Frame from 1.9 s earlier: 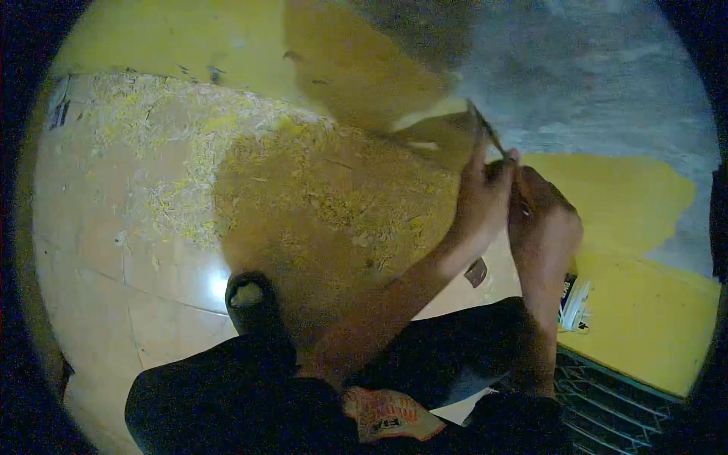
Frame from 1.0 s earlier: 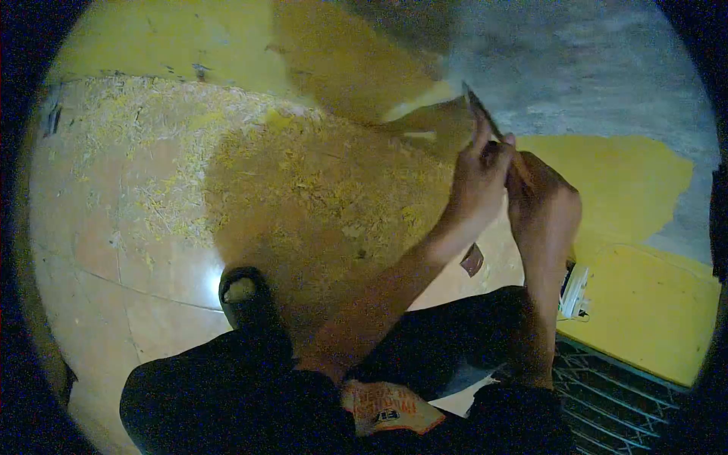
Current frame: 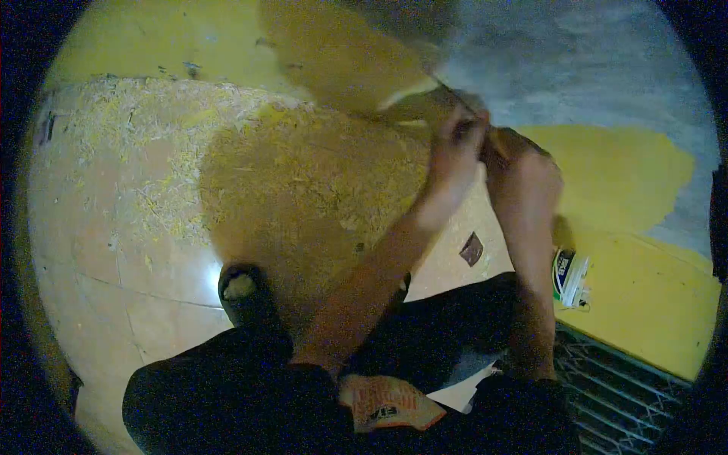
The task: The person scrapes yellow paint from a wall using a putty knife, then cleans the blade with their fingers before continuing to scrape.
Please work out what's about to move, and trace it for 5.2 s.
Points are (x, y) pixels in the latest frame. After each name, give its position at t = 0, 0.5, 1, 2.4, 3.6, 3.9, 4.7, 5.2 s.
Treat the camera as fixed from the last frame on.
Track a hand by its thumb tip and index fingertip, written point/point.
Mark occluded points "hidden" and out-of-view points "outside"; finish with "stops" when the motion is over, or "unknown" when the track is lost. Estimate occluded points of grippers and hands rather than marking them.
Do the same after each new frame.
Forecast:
putty knife with wooden handle: (470, 111) (474, 117) (459, 105) (444, 87) (427, 59) (417, 58) (392, 17) (328, 33)
left hand: (478, 118)/(480, 112) (479, 120)/(478, 109) (480, 110)/(477, 99) (442, 94)/(443, 86) (431, 59)/(423, 51) (419, 60)/(419, 60) (391, 45)/(387, 24) (342, 39)/(339, 27)
right hand: (494, 148)/(500, 146) (490, 150)/(497, 147) (485, 143)/(493, 142) (455, 118)/(467, 119) (448, 88)/(455, 73) (433, 82)/(443, 74) (403, 52)/(414, 55) (362, 58)/(371, 42)

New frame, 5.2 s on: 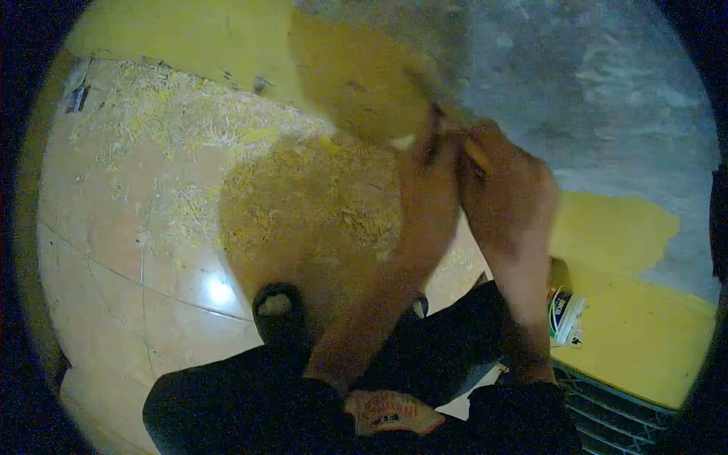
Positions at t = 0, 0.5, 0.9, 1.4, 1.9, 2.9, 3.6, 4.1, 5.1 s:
putty knife with wooden handle: (448, 118) (479, 109) (452, 102) (467, 108) (471, 123) (470, 124) (458, 112) (475, 119) (455, 109)
left hand: (461, 130)/(448, 109) (485, 126)/(476, 102) (474, 122)/(472, 106) (474, 126)/(478, 118) (471, 131)/(481, 126) (483, 127)/(494, 125) (466, 131)/(463, 113) (458, 136)/(460, 121) (468, 127)/(471, 110)
right hand: (475, 150)/(483, 140) (490, 149)/(495, 134) (488, 144)/(496, 137) (483, 139)/(499, 140) (483, 151)/(499, 157) (488, 159)/(503, 159) (484, 158)/(500, 163) (481, 155)/(489, 158) (479, 152)/(496, 153)

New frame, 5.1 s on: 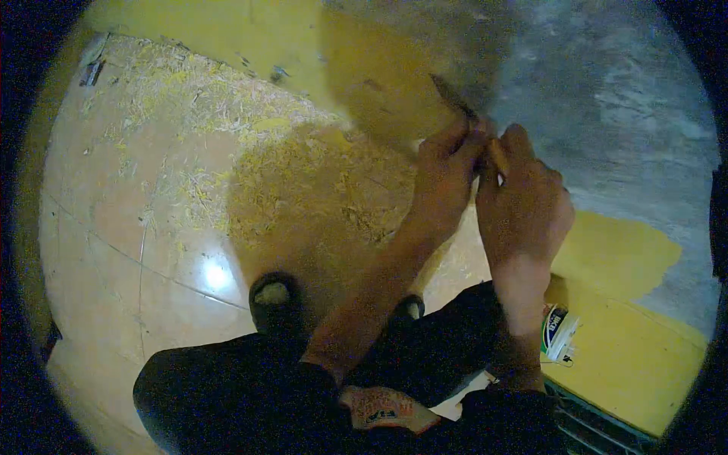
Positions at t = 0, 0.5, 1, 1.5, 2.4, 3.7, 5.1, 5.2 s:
putty knife with wooden handle: (472, 117) (467, 127) (452, 150) (534, 211) (498, 189) (499, 203) stops
left hand: (483, 136)/(487, 120) (478, 149)/(486, 137) (471, 168)/(480, 161) (542, 228)/(521, 190) (510, 215)/(490, 179) stops
right hand: (492, 162)/(508, 164) (478, 163)/(492, 165) (472, 197)/(478, 183) (536, 246)/(543, 229) (501, 222)/(504, 209) (492, 233)/(502, 216) (502, 232)/(511, 217) (503, 232)/(510, 217)

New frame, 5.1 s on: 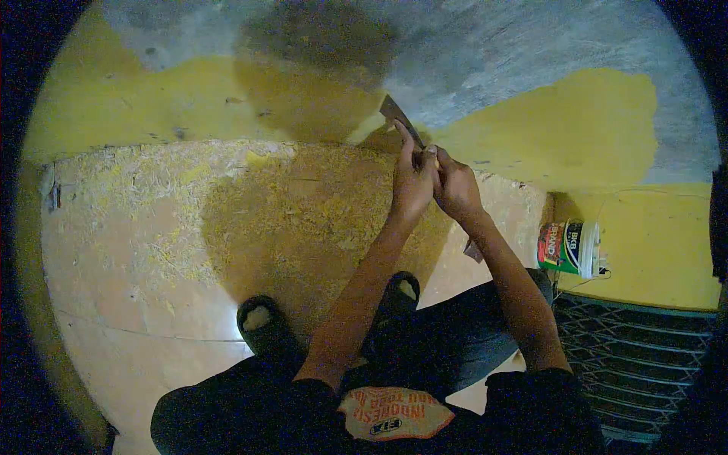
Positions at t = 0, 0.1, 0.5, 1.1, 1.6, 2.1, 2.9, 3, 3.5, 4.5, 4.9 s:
putty knife with wooden handle: (414, 134) (414, 134) (422, 138) (392, 129) (424, 138) (407, 129) (445, 136) (436, 136) (439, 126) (422, 112) (426, 111)
left hand: (431, 150)/(394, 123) (430, 150)/(395, 125) (433, 157)/(399, 126) (413, 146)/(392, 125) (440, 159)/(408, 126) (421, 144)/(389, 119) (454, 151)/(419, 122) (447, 149)/(413, 120) (456, 138)/(431, 113) (435, 113)/(441, 111) (438, 115)/(447, 115)
right hand: (431, 168)/(434, 147) (432, 167)/(433, 148) (434, 171)/(434, 154) (415, 162)/(414, 144) (436, 168)/(438, 157) (419, 161)/(421, 147) (453, 169)/(456, 152) (445, 165)/(448, 148) (461, 154)/(464, 138) (445, 127)/(445, 122) (452, 128)/(447, 120)

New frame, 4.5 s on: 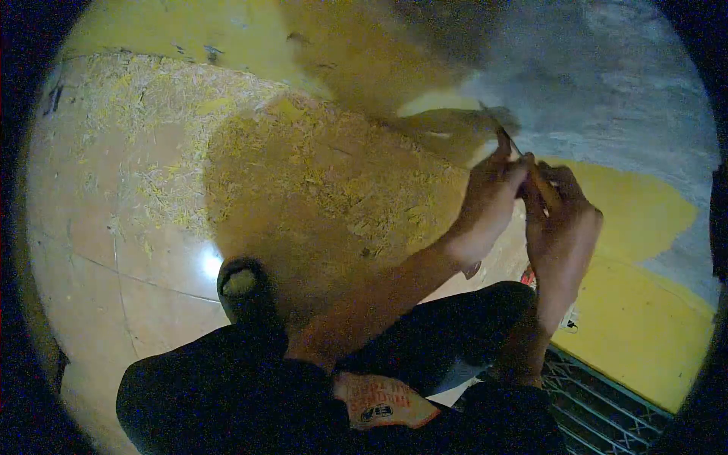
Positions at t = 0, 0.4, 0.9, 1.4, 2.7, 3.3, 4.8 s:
putty knife with wooden handle: (516, 149) (518, 148) (517, 148) (521, 155) (507, 157) (517, 157) (604, 200)
left hand: (527, 155)/(528, 153) (527, 157)/(531, 158) (521, 156)/(527, 151) (524, 159)/(529, 155) (513, 157)/(519, 158) (515, 159)/(522, 160) (589, 269)/(587, 240)
right hand: (538, 180)/(540, 174) (539, 180)/(537, 170) (535, 179)/(537, 171) (533, 183)/(540, 181) (527, 184)/(530, 184) (528, 186)/(534, 186) (582, 241)/(605, 230)

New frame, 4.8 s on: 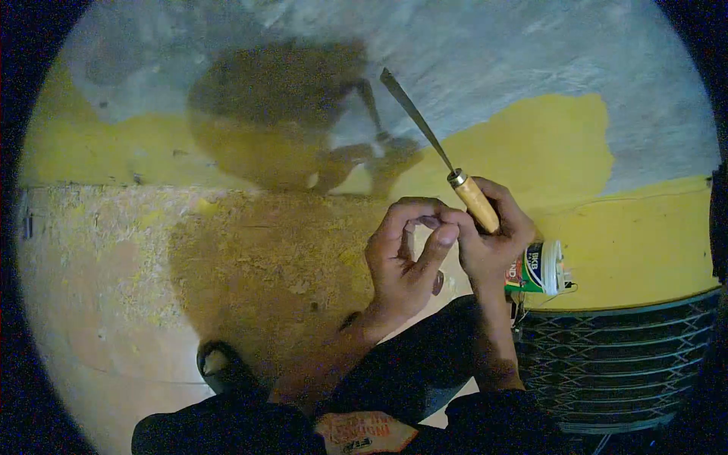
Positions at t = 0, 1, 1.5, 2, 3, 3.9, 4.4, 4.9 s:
putty knife with wooden handle: (444, 157) (465, 192) (471, 199) (476, 210) (480, 218) (495, 229) (482, 218) (470, 204)
left hand: (454, 232)/(436, 205) (482, 275)/(474, 247) (482, 280)/(485, 265) (486, 292)/(478, 297) (499, 308)/(493, 288) (499, 299)/(503, 283) (493, 306)/(477, 305) (478, 267)/(476, 257)
right hand: (437, 209)/(469, 183) (443, 262)/(506, 218) (461, 262)/(510, 227) (453, 275)/(515, 236) (460, 285)/(522, 246) (466, 287)/(527, 250) (468, 287)/(523, 245) (462, 265)/(515, 236)

